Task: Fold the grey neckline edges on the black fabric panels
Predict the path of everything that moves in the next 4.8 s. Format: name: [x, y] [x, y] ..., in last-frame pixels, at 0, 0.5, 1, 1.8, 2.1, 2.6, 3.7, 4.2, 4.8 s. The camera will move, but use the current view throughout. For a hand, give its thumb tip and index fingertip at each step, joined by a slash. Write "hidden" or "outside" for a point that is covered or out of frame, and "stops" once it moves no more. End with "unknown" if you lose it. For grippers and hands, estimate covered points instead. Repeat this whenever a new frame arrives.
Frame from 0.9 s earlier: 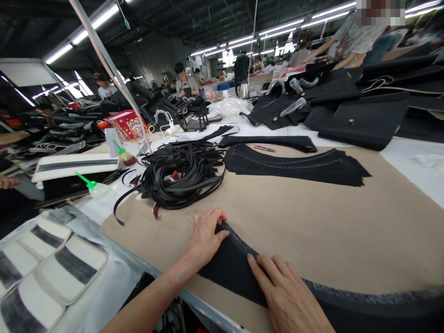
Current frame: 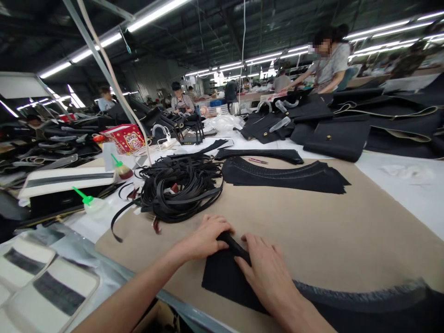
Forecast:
black fabric panel with grey curved neckline edge: [316, 310] [310, 304] [303, 303] [303, 303] [307, 306] [334, 319] [342, 324] [343, 327] [346, 329]
left hand: [228, 248]/[236, 237] [229, 238]/[233, 243] [225, 241]/[232, 243] [210, 233]/[219, 236] [221, 237]/[232, 239] [238, 256]/[250, 258] [240, 271]/[265, 272] [270, 283]/[284, 278] [271, 288]/[289, 284]
right hand: [243, 256]/[240, 244] [244, 253]/[235, 252] [249, 261]/[232, 252] [249, 265]/[230, 247] [251, 266]/[231, 249] [258, 266]/[254, 263] [285, 283]/[279, 289] [290, 285]/[285, 292] [315, 297]/[315, 312]

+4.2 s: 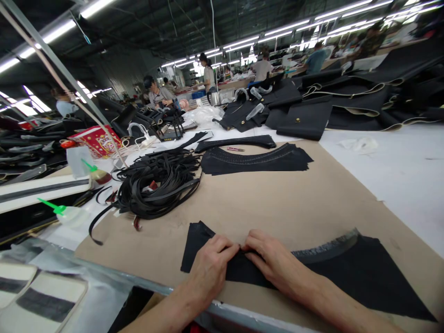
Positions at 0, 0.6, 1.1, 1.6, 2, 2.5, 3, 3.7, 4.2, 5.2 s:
black fabric panel with grey curved neckline edge: [286, 276] [287, 277] [281, 290] [279, 296] [278, 297] [279, 297] [290, 302] [286, 301] [287, 299] [283, 302]
left hand: [233, 254]/[246, 248] [233, 258]/[249, 252] [237, 274]/[252, 260] [243, 271]/[257, 264] [245, 275]/[264, 270] [259, 288]/[275, 275] [275, 281]/[290, 273] [290, 295]/[302, 284] [306, 290]/[324, 294] [325, 292]/[349, 297]
right hand: [250, 253]/[245, 258] [267, 258]/[267, 269] [260, 266]/[255, 274] [259, 273]/[258, 274] [276, 277]/[273, 282] [283, 280]/[285, 289] [301, 284]/[303, 290] [315, 291]/[316, 291] [340, 294]/[337, 300] [366, 303]/[359, 300]

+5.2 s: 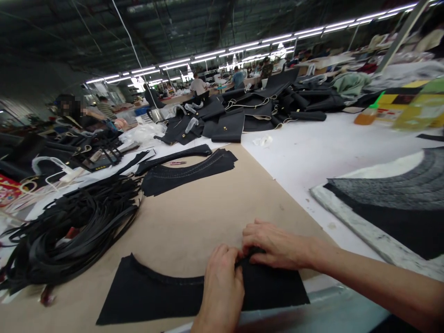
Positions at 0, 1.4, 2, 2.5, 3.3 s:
left hand: [232, 268]/[245, 263] [253, 278]/[262, 251] [258, 264]/[266, 246] [258, 265]/[268, 246] [262, 259]/[272, 238]
right hand: [253, 262]/[249, 262] [268, 246]/[266, 250] [274, 243]/[270, 246] [279, 239]/[272, 244] [283, 232]/[273, 229]

